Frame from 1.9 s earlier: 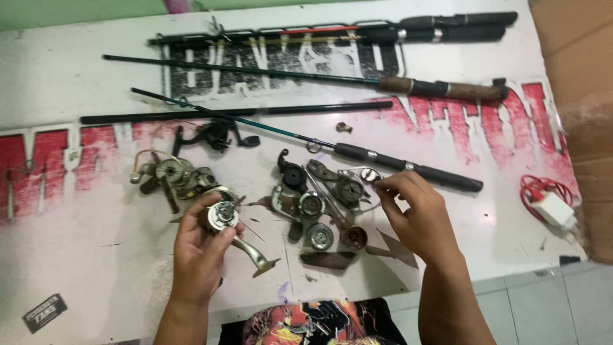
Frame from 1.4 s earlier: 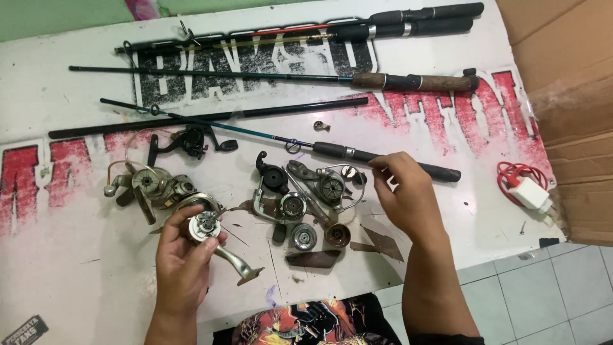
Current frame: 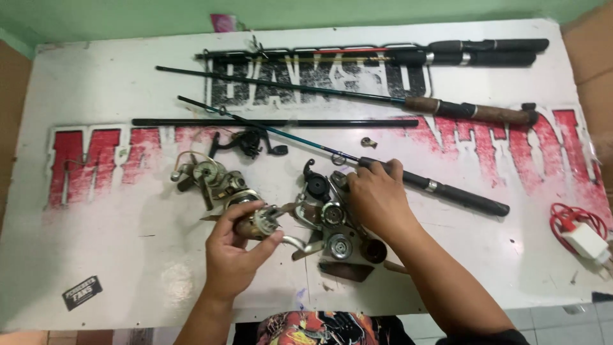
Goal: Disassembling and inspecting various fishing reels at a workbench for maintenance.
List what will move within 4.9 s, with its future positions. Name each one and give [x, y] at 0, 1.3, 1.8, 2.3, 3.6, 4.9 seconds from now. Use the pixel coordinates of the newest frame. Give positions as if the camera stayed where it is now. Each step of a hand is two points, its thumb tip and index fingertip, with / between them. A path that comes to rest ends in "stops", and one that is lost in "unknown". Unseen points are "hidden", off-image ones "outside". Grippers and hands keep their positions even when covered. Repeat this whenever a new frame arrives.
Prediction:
silver spinning reel body: [261, 223] [270, 223] [267, 220] [272, 228] [277, 235] [282, 233]
left hand: [279, 234]/[261, 205] [274, 231]/[270, 202] [274, 227]/[269, 204] [293, 239]/[278, 209] [299, 247]/[283, 220] [303, 254]/[291, 213]
right hand: [362, 191]/[358, 191] [360, 194]/[356, 191] [360, 195]/[357, 191] [297, 241]/[300, 223] [303, 246]/[308, 230] [308, 243]/[308, 227]

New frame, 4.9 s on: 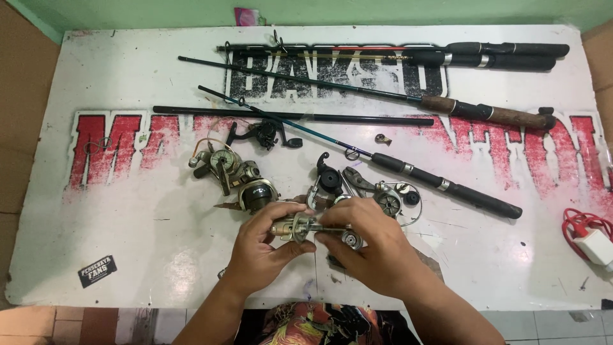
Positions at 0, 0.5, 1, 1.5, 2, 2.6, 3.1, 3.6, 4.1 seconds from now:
silver spinning reel body: [294, 227] [291, 231] [297, 225] [302, 221] [304, 222] [304, 220] [301, 218] stops
small thin metal screwdriver: [332, 228] [337, 227] [336, 225] [341, 224] stops
left hand: [314, 249]/[304, 208] [313, 243]/[301, 214] [313, 234]/[304, 208] [315, 231]/[308, 209] [322, 248]/[304, 202] [318, 244]/[304, 183] [313, 240]/[298, 189] [313, 241]/[298, 201] [310, 238]/[296, 206]
right hand: [320, 238]/[322, 222] [321, 235]/[324, 222] [326, 232]/[324, 220] [329, 230]/[327, 225] [337, 228]/[335, 223] [337, 230]/[333, 223] [335, 230]/[333, 219] [335, 227]/[332, 218] [331, 231]/[332, 220]

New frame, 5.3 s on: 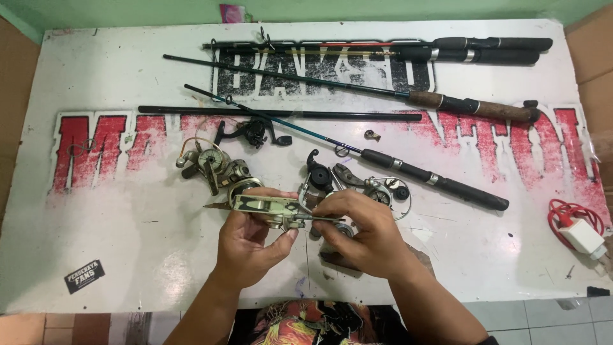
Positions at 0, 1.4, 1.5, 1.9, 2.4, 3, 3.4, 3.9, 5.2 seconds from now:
silver spinning reel body: [280, 217] [269, 208] [269, 207] [272, 207] [269, 209] [278, 213] [291, 223] [296, 223] [292, 228]
small thin metal screwdriver: [324, 218] [322, 209] [322, 210] [323, 213] [320, 214] [325, 217] [330, 203] [336, 198] [340, 202]
left hand: [295, 233]/[282, 198] [286, 227]/[268, 200] [288, 227]/[271, 192] [289, 229]/[273, 185] [288, 228]/[279, 194] [297, 235]/[284, 196] [316, 239]/[296, 178] [320, 234]/[297, 174] [317, 240]/[299, 181]
right hand: [316, 223]/[316, 212] [336, 215]/[337, 210] [336, 213]/[337, 210] [340, 217]/[341, 210] [334, 219]/[336, 214] [337, 220]/[339, 215] [340, 199]/[336, 203] [341, 192]/[336, 200] [346, 197]/[343, 201]

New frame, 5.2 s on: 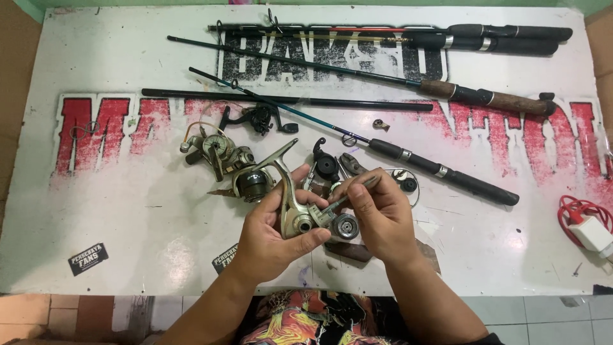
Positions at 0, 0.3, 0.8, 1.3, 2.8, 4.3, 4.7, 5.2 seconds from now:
small thin metal screwdriver: [349, 195] [348, 196] [347, 196] [351, 196] [350, 201] [338, 223] [339, 220] [347, 198]
left hand: [324, 232]/[307, 171] [328, 232]/[309, 168] [327, 231]/[310, 170] [327, 235]/[310, 171] [323, 238]/[311, 175] [320, 242]/[313, 196] [322, 243]/[315, 194] [329, 231]/[318, 186]
right hand: [355, 189]/[352, 193] [345, 195]/[340, 199] [347, 194]/[343, 198] [354, 190]/[350, 196] [347, 200]/[341, 204] [342, 224]/[335, 219] [346, 222]/[342, 218] [346, 193]/[339, 199]

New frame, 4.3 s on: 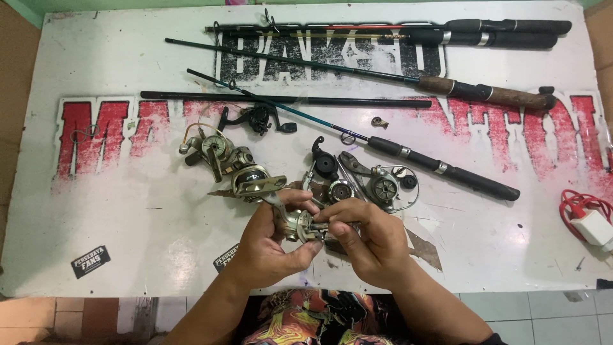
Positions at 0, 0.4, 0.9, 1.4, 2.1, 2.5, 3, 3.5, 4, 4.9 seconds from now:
small thin metal screwdriver: [333, 225] [335, 222] [343, 199] [340, 202] [342, 204] [346, 202] [344, 210] [343, 216] stops
left hand: [316, 244]/[308, 198] [319, 245]/[310, 195] [325, 233]/[314, 187] [323, 235]/[312, 191] [322, 238]/[311, 192] [320, 240]/[310, 193] [319, 247]/[308, 200] [317, 248]/[309, 208] [319, 250]/[308, 207] [323, 247]/[310, 213]
right hand: [337, 226]/[331, 221] [341, 224]/[338, 220] [342, 195]/[335, 200] [340, 200]/[335, 204] [344, 201]/[336, 204] [349, 199]/[343, 202] [346, 208]/[341, 212] [343, 215]/[340, 219] stops

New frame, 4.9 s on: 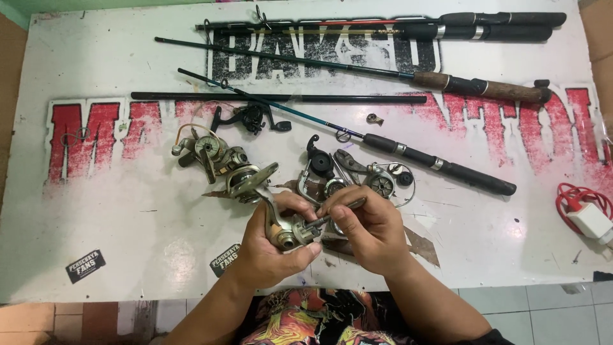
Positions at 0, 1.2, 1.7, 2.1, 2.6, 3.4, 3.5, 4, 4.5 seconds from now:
silver spinning reel body: [286, 233] [293, 225] [293, 225] [294, 225] [262, 199] [273, 189] [275, 189] [266, 177] [266, 180]
long metal tweezers: [343, 175] [343, 175] [343, 175] [343, 175] [343, 175] [345, 178] [343, 178] [347, 174] [319, 189]
left hand: [318, 244]/[303, 210] [321, 240]/[312, 198] [321, 241]/[312, 199] [322, 241]/[312, 199] [265, 211]/[262, 178] [274, 203]/[268, 162] [276, 203]/[269, 160] [267, 192]/[258, 155] [253, 184]/[258, 155]
right hand: [338, 210]/[334, 214] [338, 207]/[333, 209] [338, 203]/[333, 209] [342, 202]/[334, 207] [394, 168]/[399, 155] [359, 210]/[351, 186] [357, 208]/[348, 177] [362, 200]/[357, 172] [356, 206]/[341, 189]

